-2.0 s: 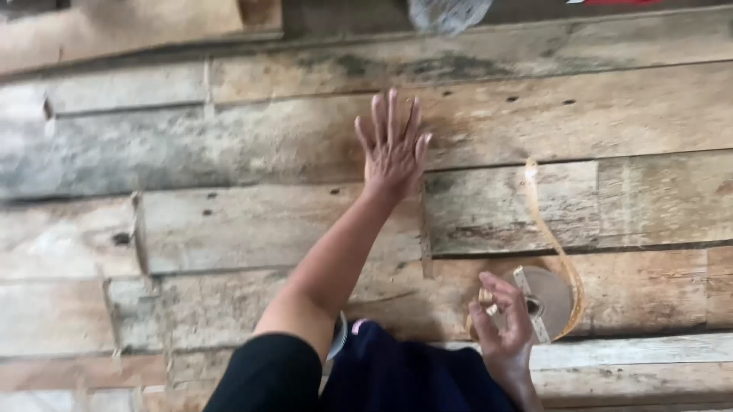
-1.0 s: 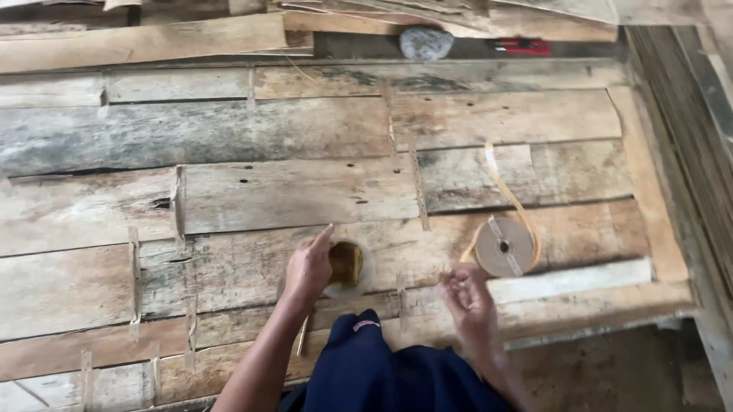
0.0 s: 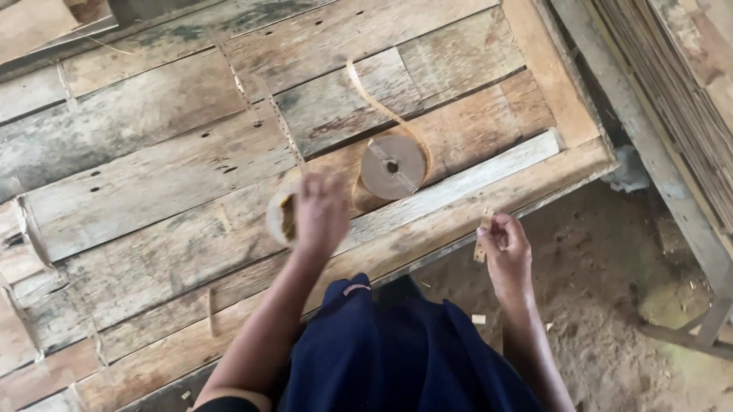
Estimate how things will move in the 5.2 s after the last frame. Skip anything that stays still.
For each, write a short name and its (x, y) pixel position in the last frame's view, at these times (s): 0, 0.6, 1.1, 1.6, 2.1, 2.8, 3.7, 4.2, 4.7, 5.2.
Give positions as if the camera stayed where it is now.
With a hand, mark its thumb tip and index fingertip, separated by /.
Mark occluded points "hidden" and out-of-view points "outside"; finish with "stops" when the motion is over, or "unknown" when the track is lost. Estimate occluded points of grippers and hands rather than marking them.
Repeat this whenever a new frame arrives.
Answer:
brown paper tape roll: (392, 167) (392, 167) (392, 167) (392, 167) (392, 167) (392, 167) (392, 167) (392, 167) (392, 167) (396, 148)
short piece of perforated tape: (483, 236) (500, 200) (472, 205) (455, 196) (451, 194) (451, 206) (453, 200) stops
left hand: (341, 200)/(344, 180) (394, 187)/(407, 149) (438, 204)/(444, 189) (452, 181)/(448, 167) (439, 210)/(456, 182) (447, 206)/(450, 181) (449, 200)/(438, 167) (448, 197)/(437, 166) (443, 200)/(445, 175) (401, 190)/(410, 147)
right hand: (480, 231)/(488, 222) (502, 202)/(501, 197) (470, 201)/(465, 188) (463, 207)/(461, 208) (451, 198)/(451, 202) (450, 200)/(449, 205) (442, 186)/(469, 153) (430, 172)/(461, 134) (454, 220)/(468, 165) (427, 154)/(431, 143)

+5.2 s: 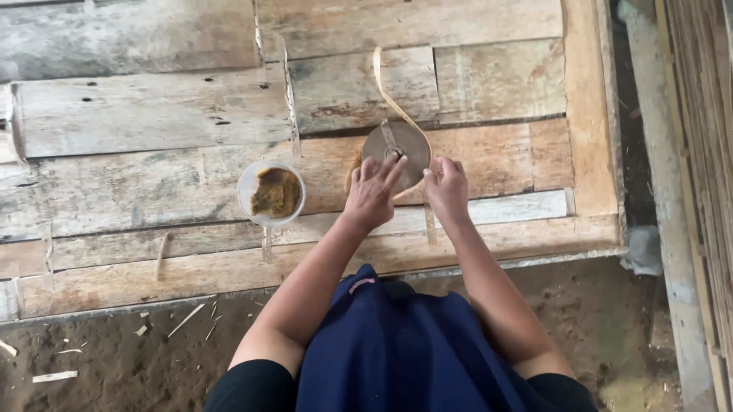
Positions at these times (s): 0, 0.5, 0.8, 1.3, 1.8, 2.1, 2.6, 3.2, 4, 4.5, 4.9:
brown paper tape roll: (395, 154) (395, 144) (319, 127) (214, 127) (230, 201) (246, 238) (248, 245) (242, 239) (240, 236) (196, 210) (115, 163)
long strip of perforated tape: hidden hidden hidden hidden hidden hidden hidden (310, 166) (282, 160) (259, 193) (349, 115)
left hand: (384, 199)/(406, 159) (387, 185)/(386, 133) (268, 126)/(296, 113) (112, 116)/(190, 112) (174, 174)/(222, 207) (219, 222)/(265, 235) (224, 244)/(272, 229) (223, 237)/(267, 233) (227, 235)/(272, 230) (168, 212)/(215, 197) (151, 169)/(112, 144)
right hand: (425, 171)/(434, 161) (448, 134)/(461, 123) (474, 136)/(484, 112) (382, 168)/(377, 163) (439, 113)/(447, 99) (388, 110)/(374, 105) (282, 176)/(302, 166) (293, 231)/(309, 222) (268, 270)/(291, 244) (265, 212)/(284, 223) (360, 121)/(373, 141)

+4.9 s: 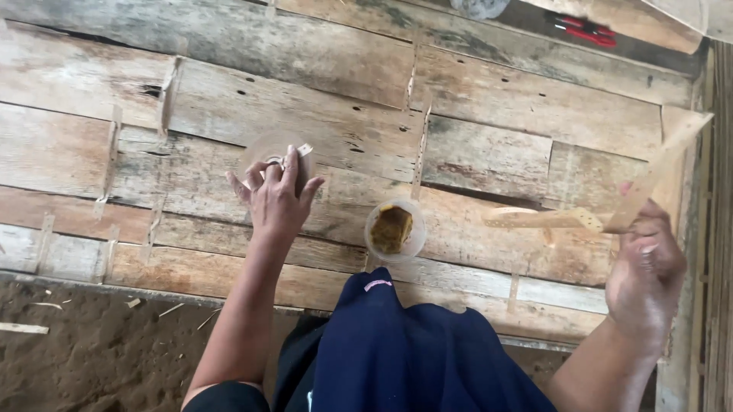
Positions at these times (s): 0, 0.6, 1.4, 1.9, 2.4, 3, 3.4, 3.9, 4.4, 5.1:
plastic tub with brown sponge: (395, 230) (422, 231) (554, 242) stops
long strip of perforated tape: (607, 221) outside outside outside (694, 261) (513, 251) (508, 244) (508, 274) (690, 258) (722, 232)
left hand: (321, 182)/(291, 148) (391, 219)/(393, 210) outside (599, 302)/(597, 262) (620, 285)/(610, 309) (514, 248)/(513, 261) (503, 247)/(502, 261) (601, 308)/(605, 293) (691, 303)/(677, 282) (537, 212)/(537, 207)
right hand: (642, 238)/(615, 245) outside outside outside outside (650, 198)/(671, 170) (501, 270)/(500, 240) (507, 265)/(501, 239) (716, 185)/(683, 152) outside

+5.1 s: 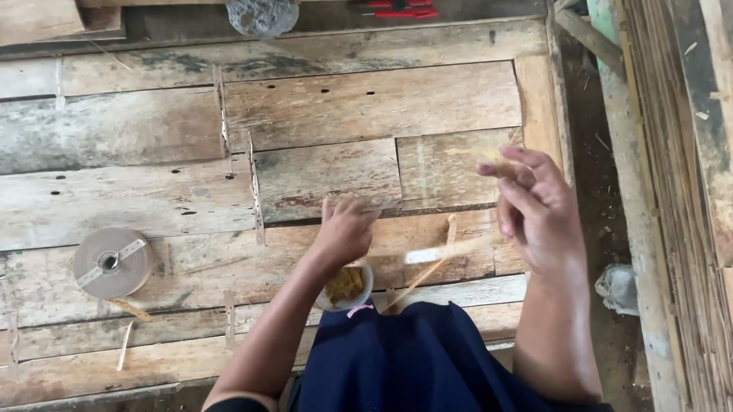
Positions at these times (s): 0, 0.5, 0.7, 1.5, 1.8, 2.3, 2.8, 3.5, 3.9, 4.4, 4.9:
long strip of perforated tape: (470, 246) (497, 254) (494, 251) (488, 234) (488, 245) (435, 220) (386, 130) (423, 205) (411, 219) (410, 215) (413, 222)
left hand: (370, 231)/(378, 223) (399, 164)/(397, 143) (398, 167)/(396, 140) (414, 185)/(426, 167) (455, 221)/(449, 232) (400, 127)/(407, 126) (307, 91)/(314, 89) (416, 130)/(415, 128) (395, 131)/(391, 129) (399, 134)/(393, 122) (402, 139)/(403, 127)
right hand: (507, 181)/(506, 151) (564, 217)/(555, 200) (561, 218)/(554, 199) (560, 208)/(554, 184) (553, 221)/(550, 193) (442, 221)/(437, 213) (403, 308)/(401, 311) (422, 212)/(413, 219) (405, 200)/(401, 207) (404, 194)/(400, 202) (405, 193)/(401, 202)

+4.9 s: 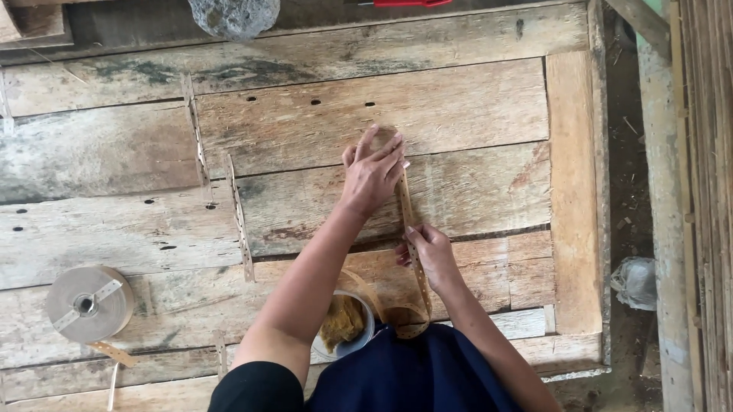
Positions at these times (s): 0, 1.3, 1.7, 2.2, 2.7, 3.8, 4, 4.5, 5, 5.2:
long strip of perforated tape: (417, 261) (415, 283) (417, 295) (414, 299) (412, 302) (399, 311) (395, 292) (395, 300) (391, 299) (409, 300)
left hand: (405, 163)/(406, 148) (407, 202)/(406, 173) (408, 215)/(410, 183) (412, 229)/(409, 191) (414, 242)/(417, 199) (402, 246)/(414, 193) (399, 197)/(403, 170) (388, 149)/(393, 125) (408, 211)/(411, 183) (410, 252)/(414, 222)
right hand: (407, 227)/(404, 237) (405, 245)/(403, 258) (408, 253)/(403, 268) (402, 258)/(400, 274) (396, 258)/(401, 281) (413, 242)/(421, 241) (405, 253)/(423, 238) (401, 255)/(423, 239) (417, 259)/(432, 245) (424, 261)/(433, 247)

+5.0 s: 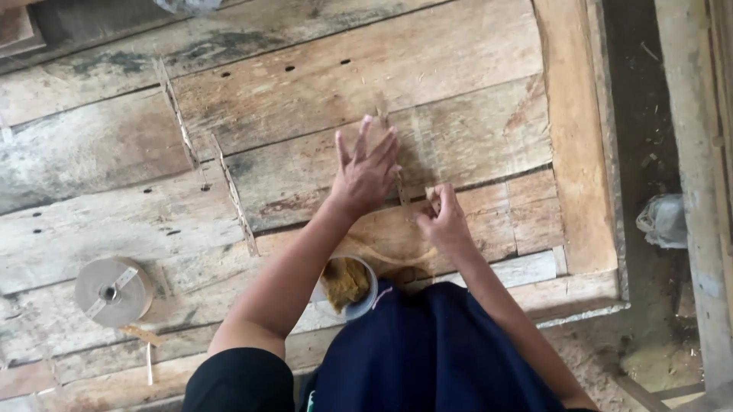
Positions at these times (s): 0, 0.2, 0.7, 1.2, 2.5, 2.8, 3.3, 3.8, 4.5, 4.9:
long strip of perforated tape: (395, 259) (414, 258) (418, 294) (402, 329) (320, 331) (276, 384) (368, 344) (497, 185) (407, 77) (404, 70)
left hand: (401, 168)/(400, 139) (407, 210)/(409, 178) (434, 261)/(421, 214) (375, 371)/(382, 359) (280, 395)/(295, 411) outside outside (486, 268)/(493, 256) (347, 65)/(331, 30) (362, 58)/(358, 22)
right hand: (417, 217)/(432, 202) (425, 218)/(433, 202) (435, 222)/(434, 208) (491, 254)/(498, 262) (359, 317)/(334, 293) (352, 324)/(333, 293) (448, 294)/(393, 232) (512, 16)/(503, 17) (379, 47)/(385, 53) (387, 56)/(392, 66)

